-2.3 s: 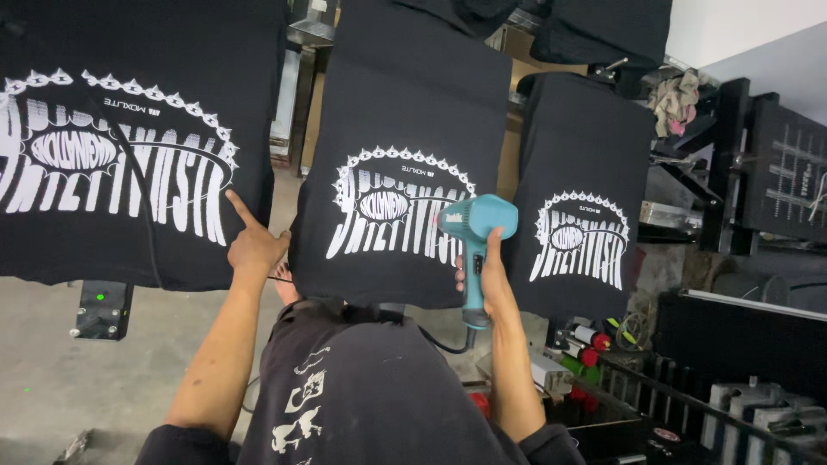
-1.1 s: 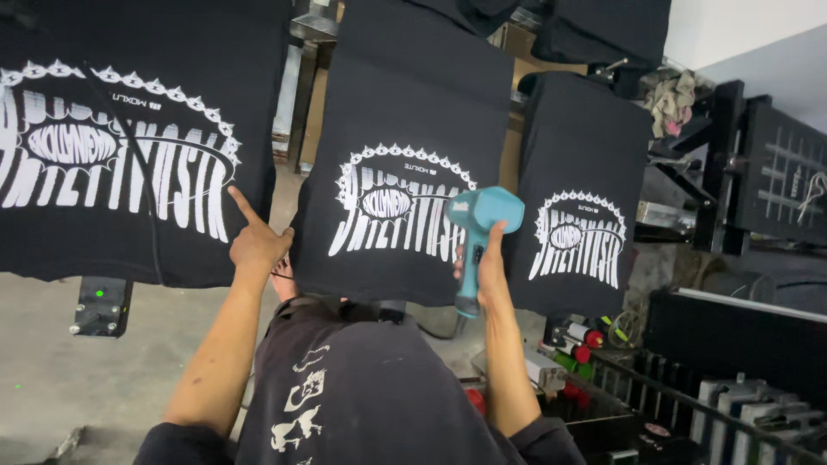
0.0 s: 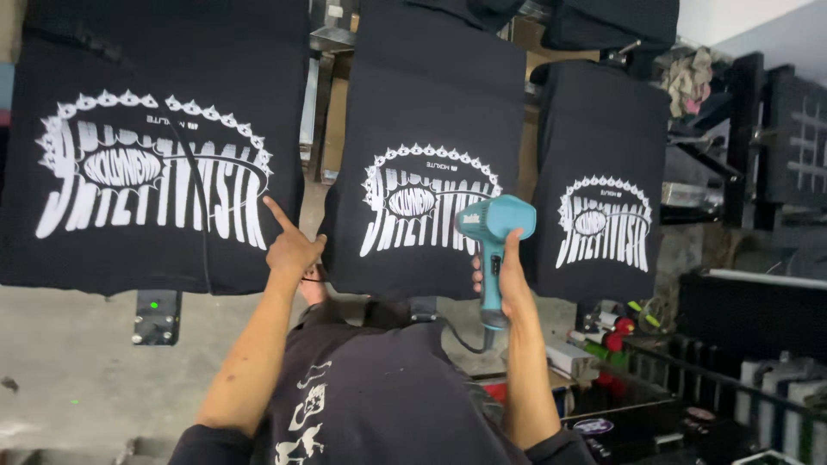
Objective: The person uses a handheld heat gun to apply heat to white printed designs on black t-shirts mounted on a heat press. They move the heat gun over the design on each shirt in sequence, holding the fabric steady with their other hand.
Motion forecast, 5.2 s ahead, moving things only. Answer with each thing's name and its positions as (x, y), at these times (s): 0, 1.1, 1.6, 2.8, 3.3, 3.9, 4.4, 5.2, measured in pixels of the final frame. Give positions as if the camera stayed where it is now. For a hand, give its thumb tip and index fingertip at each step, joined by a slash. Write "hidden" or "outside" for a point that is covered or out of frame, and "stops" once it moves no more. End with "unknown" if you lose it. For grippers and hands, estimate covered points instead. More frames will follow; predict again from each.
teal heat gun: (492, 240) (502, 208) (487, 196) (484, 258) (486, 216) (473, 192) (475, 226) (473, 255)
right hand: (522, 228)/(475, 255) (539, 191)/(483, 219) (524, 180)/(471, 207) (518, 242)/(466, 269) (522, 200)/(470, 225) (506, 175)/(459, 204) (507, 209)/(459, 241) (502, 237)/(454, 271)

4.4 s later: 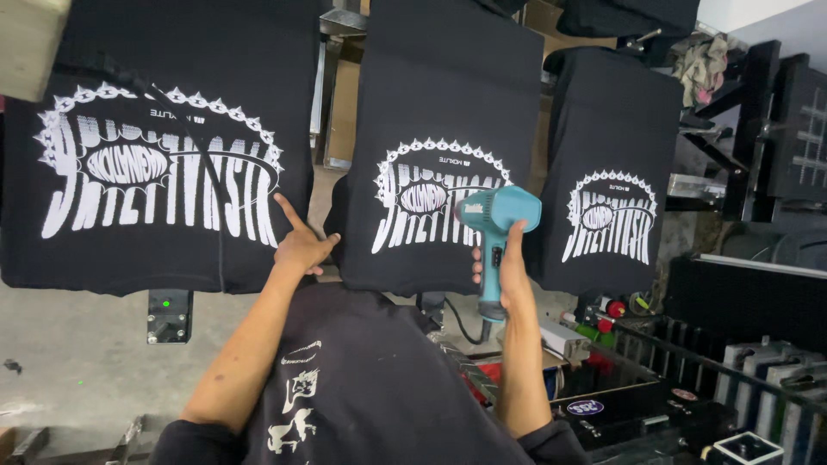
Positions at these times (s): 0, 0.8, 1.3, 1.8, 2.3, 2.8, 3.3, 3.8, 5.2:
teal heat gun: (495, 232) (492, 261) (494, 242) (493, 221) (492, 200) (480, 210) (479, 249) (474, 261) (478, 225)
right hand: (529, 218)/(477, 246) (523, 245)/(471, 275) (527, 226)/(475, 251) (528, 204)/(477, 230) (529, 185)/(476, 208) (513, 193)/(464, 221) (506, 237)/(459, 267) (502, 246)/(455, 278) (511, 210)/(459, 238)

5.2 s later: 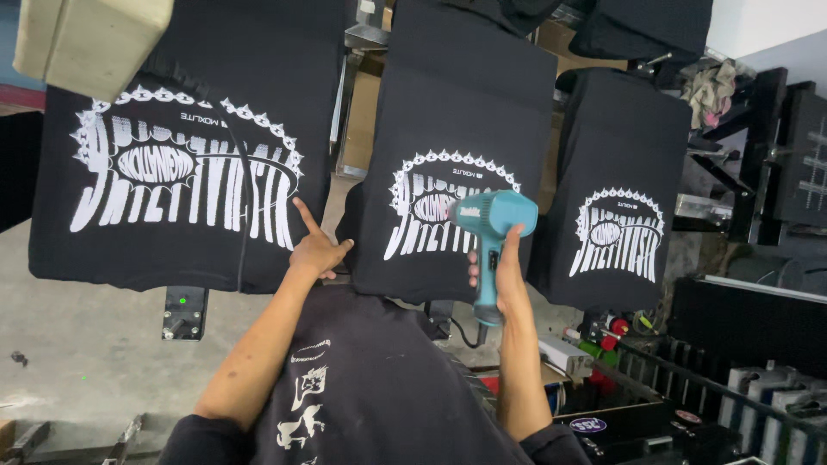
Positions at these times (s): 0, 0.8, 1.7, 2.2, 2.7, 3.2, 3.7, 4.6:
teal heat gun: (492, 236) (483, 273) (486, 218) (475, 211) (470, 221) (474, 267) (473, 268) (469, 216)
right hand: (527, 222)/(473, 249) (516, 261)/(462, 287) (524, 201)/(468, 224) (512, 196)/(458, 219) (498, 206)/(451, 235) (503, 248)/(456, 281) (504, 257)/(452, 290) (508, 200)/(454, 226)

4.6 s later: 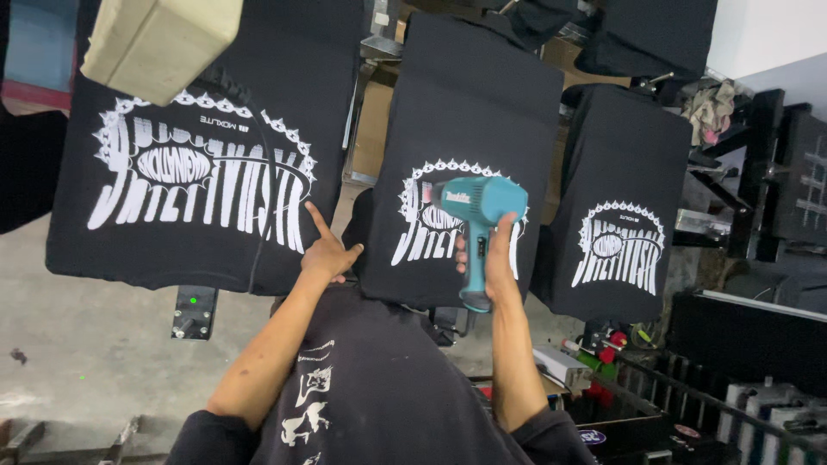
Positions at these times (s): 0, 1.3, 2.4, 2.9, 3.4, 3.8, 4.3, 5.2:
teal heat gun: (479, 223) (470, 247) (447, 264) (436, 285) (448, 266) (443, 266) (439, 282) (449, 258)
left hand: (360, 249)/(307, 210) (379, 287)/(354, 256) (357, 284)/(347, 250) (361, 275)/(349, 238) (363, 284)/(351, 248) (365, 282)/(349, 247) (357, 259)/(339, 232) (355, 258)/(339, 236)
right hand: (519, 209)/(464, 233) (486, 231)/(451, 261) (465, 251)/(430, 276) (451, 268)/(416, 296) (479, 249)/(429, 276) (469, 258)/(424, 271) (464, 272)/(422, 302) (484, 240)/(431, 271)

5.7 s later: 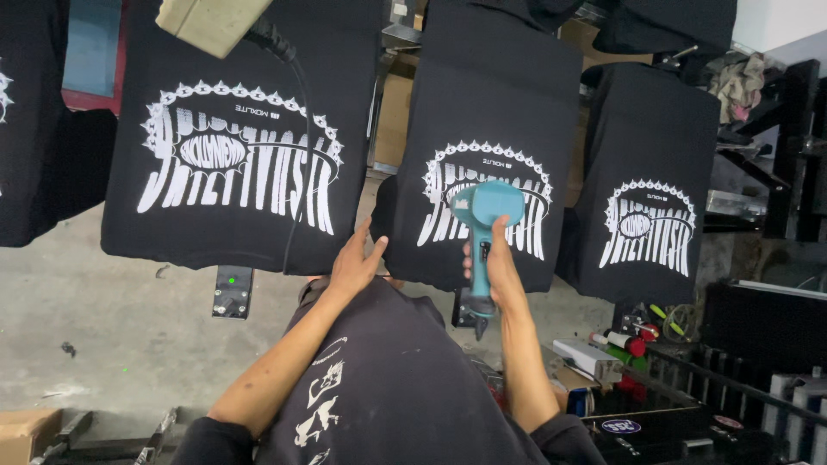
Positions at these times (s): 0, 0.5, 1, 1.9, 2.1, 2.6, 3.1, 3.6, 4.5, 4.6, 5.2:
teal heat gun: (483, 229) (481, 257) (486, 234) (485, 257) (491, 248) (498, 242) (502, 260) (508, 255) (518, 247) (517, 255) (527, 237)
left hand: (387, 237)/(370, 219) (392, 240)/(376, 221) (388, 241)/(370, 224) (394, 243)/(377, 223) (395, 244)/(378, 224) (393, 243)/(376, 224) (403, 244)/(386, 225) (399, 244)/(381, 224) (401, 245)/(383, 224) (404, 245)/(387, 223) (420, 266)/(411, 234)
right hand: (509, 214)/(466, 242) (507, 246)/(463, 279) (517, 221)/(467, 251) (516, 247)/(468, 284) (521, 236)/(471, 270) (534, 225)/(478, 255) (534, 243)/(481, 275) (536, 246)/(488, 270) (551, 234)/(499, 257) (552, 244)/(498, 265) (563, 226)/(510, 245)

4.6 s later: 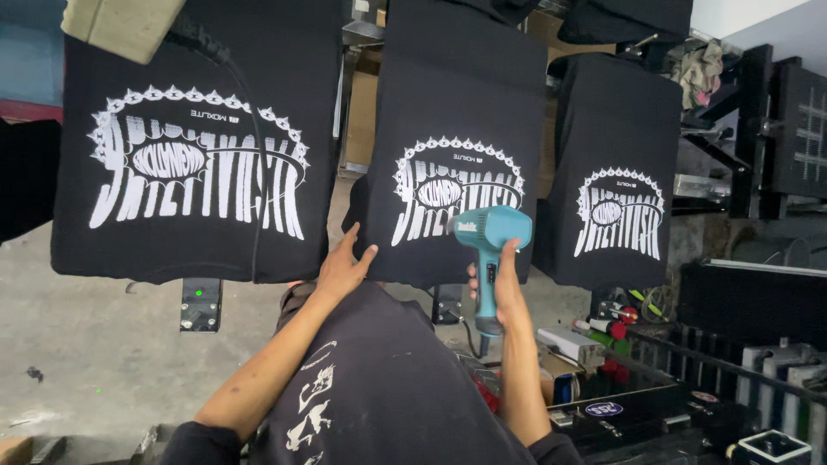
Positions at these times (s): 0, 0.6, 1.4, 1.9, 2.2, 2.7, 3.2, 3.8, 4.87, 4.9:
teal heat gun: (488, 251) (497, 231) (503, 250) (505, 219) (503, 218) (494, 222) (487, 215) (483, 229) (468, 221) (467, 219)
left hand: (375, 246)/(358, 225) (394, 266)/(383, 234) (401, 273)/(394, 239) (405, 279)/(398, 241) (405, 294)/(408, 253) (401, 281)/(395, 239) (395, 280)/(388, 241) (387, 277)/(377, 238) (380, 273)/(369, 236) (380, 272)/(369, 236)
right hand: (521, 238)/(471, 261) (531, 219)/(481, 241) (532, 240)/(484, 261) (540, 208)/(489, 226) (537, 205)/(485, 224) (530, 210)/(479, 233) (524, 200)/(472, 225) (519, 214)/(468, 242) (500, 204)/(454, 232) (501, 202)/(453, 230)

